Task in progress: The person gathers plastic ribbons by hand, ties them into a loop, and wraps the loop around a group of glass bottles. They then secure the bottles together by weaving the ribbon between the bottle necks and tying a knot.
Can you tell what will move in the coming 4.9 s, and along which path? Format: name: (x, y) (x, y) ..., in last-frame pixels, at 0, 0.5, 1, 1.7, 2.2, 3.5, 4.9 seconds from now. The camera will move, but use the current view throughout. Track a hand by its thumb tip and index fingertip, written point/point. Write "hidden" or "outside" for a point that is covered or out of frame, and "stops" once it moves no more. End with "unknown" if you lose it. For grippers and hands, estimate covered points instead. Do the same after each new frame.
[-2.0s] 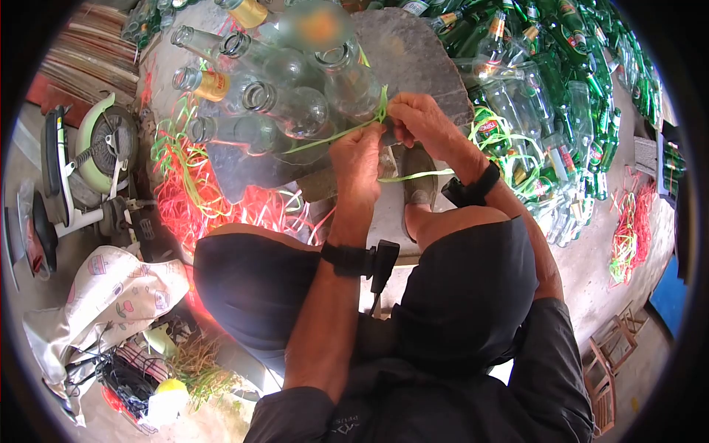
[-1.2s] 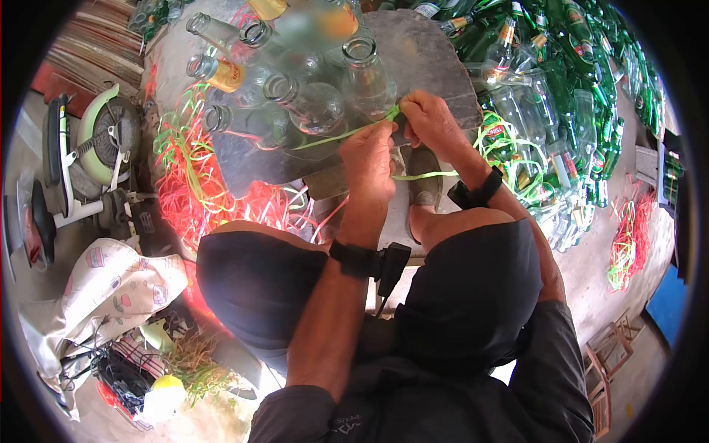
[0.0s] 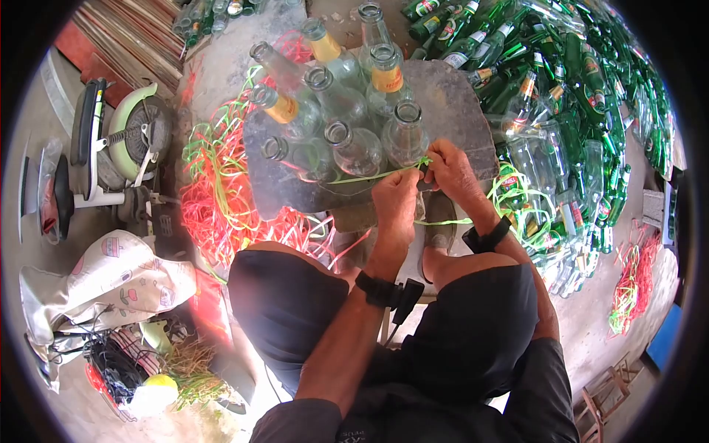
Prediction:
left hand: (417, 170)/(419, 174) (418, 171)/(420, 174) (417, 181)/(417, 183) (347, 172)/(306, 129) (344, 201)/(333, 169) (340, 175)/(313, 135) (367, 148)/(345, 132)
right hand: (428, 154)/(426, 159) (431, 150)/(429, 151) (449, 151)/(442, 149) (463, 36)/(454, 30) (557, 299)/(564, 282) unknown

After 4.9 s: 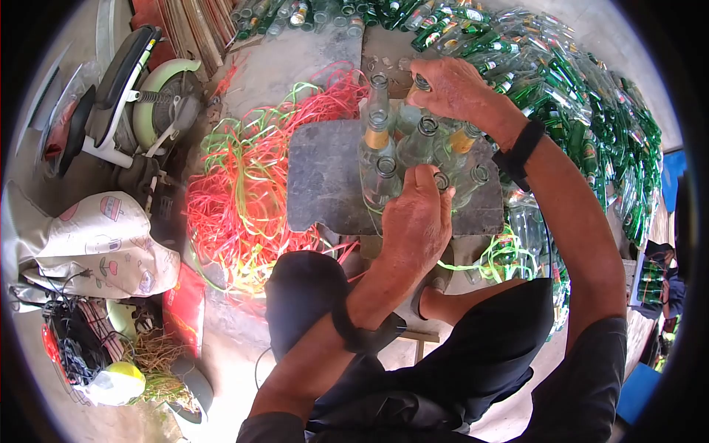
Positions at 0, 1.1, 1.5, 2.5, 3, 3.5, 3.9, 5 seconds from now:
clear glass bottle: hidden hidden hidden hidden hidden hidden (536, 229) (516, 194)
left hand: (447, 189)/(435, 173) (444, 202)/(435, 188) (443, 200)/(433, 187) (441, 206)/(428, 182) (434, 204)/(421, 180) (441, 205)/(425, 181) (443, 209)/(431, 182) (448, 211)/(431, 173)
right hand: (417, 98)/(420, 75) (418, 89)/(424, 72) (421, 90)/(430, 71) (424, 157)/(433, 141) (423, 167)/(428, 146) (484, 153)/(487, 129) (548, 191)/(555, 190) (526, 184)/(527, 194)

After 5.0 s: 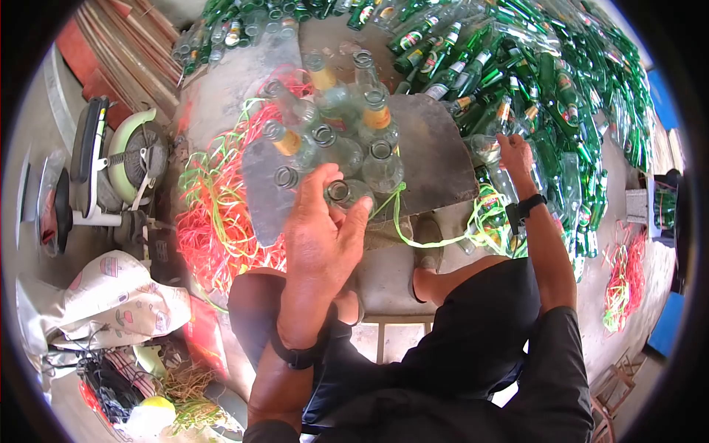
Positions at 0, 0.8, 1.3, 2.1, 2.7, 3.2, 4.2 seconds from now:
clear glass bottle: (487, 150) (486, 17) (174, 104) (260, 109) hidden hidden hidden
left hand: (366, 201)/(335, 166) (358, 207)/(328, 171) (357, 211)/(327, 175) (356, 208)/(331, 171) (346, 176)/(320, 143) (331, 150)/(308, 118) (324, 142)/(311, 119)

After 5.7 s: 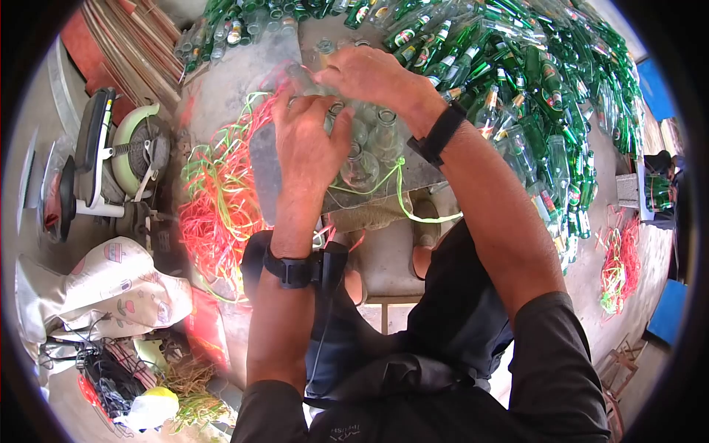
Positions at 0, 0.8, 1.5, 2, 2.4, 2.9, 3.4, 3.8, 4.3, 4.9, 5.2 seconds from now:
green plastic ribbon: (400, 164) (400, 164) (400, 164) (403, 166) (406, 163) (408, 153) (389, 133) (381, 121) (385, 127) (394, 130) (403, 136)
left hand: (347, 112)/(333, 99) (346, 113)/(331, 99) (316, 106)/(306, 90) (345, 124)/(344, 112) (389, 159)/(378, 132) (410, 159)/(373, 123) (404, 135)/(374, 115) (400, 136)/(375, 118) (399, 134)/(376, 118) (398, 141)/(374, 117) (400, 155)/(375, 126)
right hand: (319, 76)/(336, 72) (342, 51)/(350, 49) (409, 202)/(411, 198) (425, 190)/(431, 197) (428, 164)/(435, 170) (422, 143)/(434, 147) (388, 117)/(396, 113) (376, 101)/(388, 100) (409, 111)/(415, 116) (415, 149)/(426, 150) (427, 151)/(435, 152)

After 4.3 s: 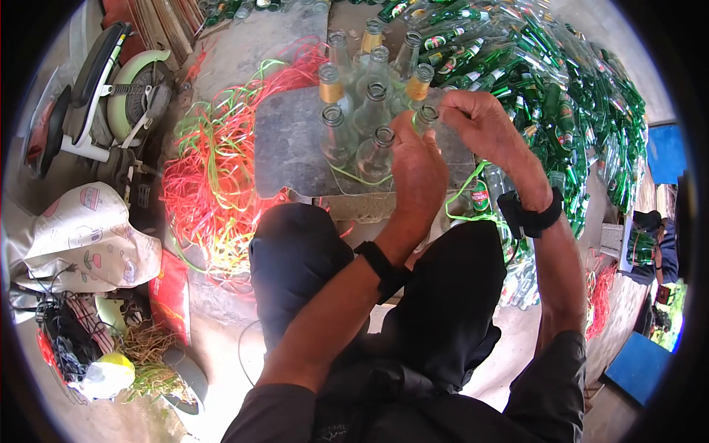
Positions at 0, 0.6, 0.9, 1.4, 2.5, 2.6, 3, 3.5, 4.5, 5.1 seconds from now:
green plastic ribbon: (418, 122) (430, 127) (436, 134) (431, 168) (489, 160) (486, 157) (437, 155) (446, 166) stops
green bottle with red label: (480, 199) (480, 199) (480, 199) (480, 199) (480, 199) (480, 199) (480, 199) (480, 196) (517, 192) (515, 174)
left hand: (429, 132)/(410, 110) (427, 139)/(411, 109) (426, 153)/(411, 118) (443, 165)/(454, 140) (447, 157)/(448, 148) (443, 154)/(444, 147) (434, 152)/(436, 143) stops
right hand: (446, 113)/(451, 119) (450, 151)/(460, 154) (463, 156)/(469, 159) (471, 166)/(464, 162) (602, 202)/(607, 211) (586, 211)/(594, 219) (507, 251)/(510, 242) (483, 220)/(491, 215) (496, 222)/(506, 225) (497, 204)/(507, 201)

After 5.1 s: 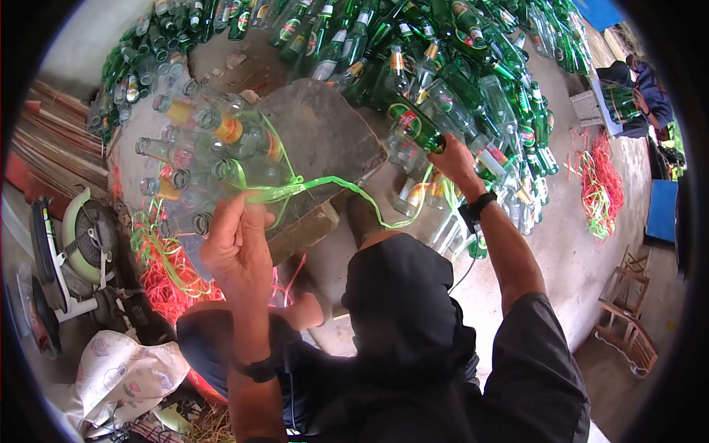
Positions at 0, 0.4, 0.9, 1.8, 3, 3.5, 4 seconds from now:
green plastic ribbon: (297, 188) (295, 189) (294, 189) (298, 187) (250, 232) (234, 208) (252, 222)
green bottle with red label: (413, 124) (378, 109) (373, 113) (399, 119) stops
left hand: (256, 206)/(259, 190) (255, 206)/(259, 193) (253, 207)/(257, 194) (256, 210)/(257, 194) (239, 245)/(231, 229) (216, 248)/(223, 231) (213, 246)/(223, 232)
right hand: (431, 154)/(442, 143) (410, 134)/(418, 121) (407, 118)/(401, 110) (468, 160)/(469, 139) (286, 226)/(303, 218) (390, 166)/(400, 159) (527, 318)/(529, 292)

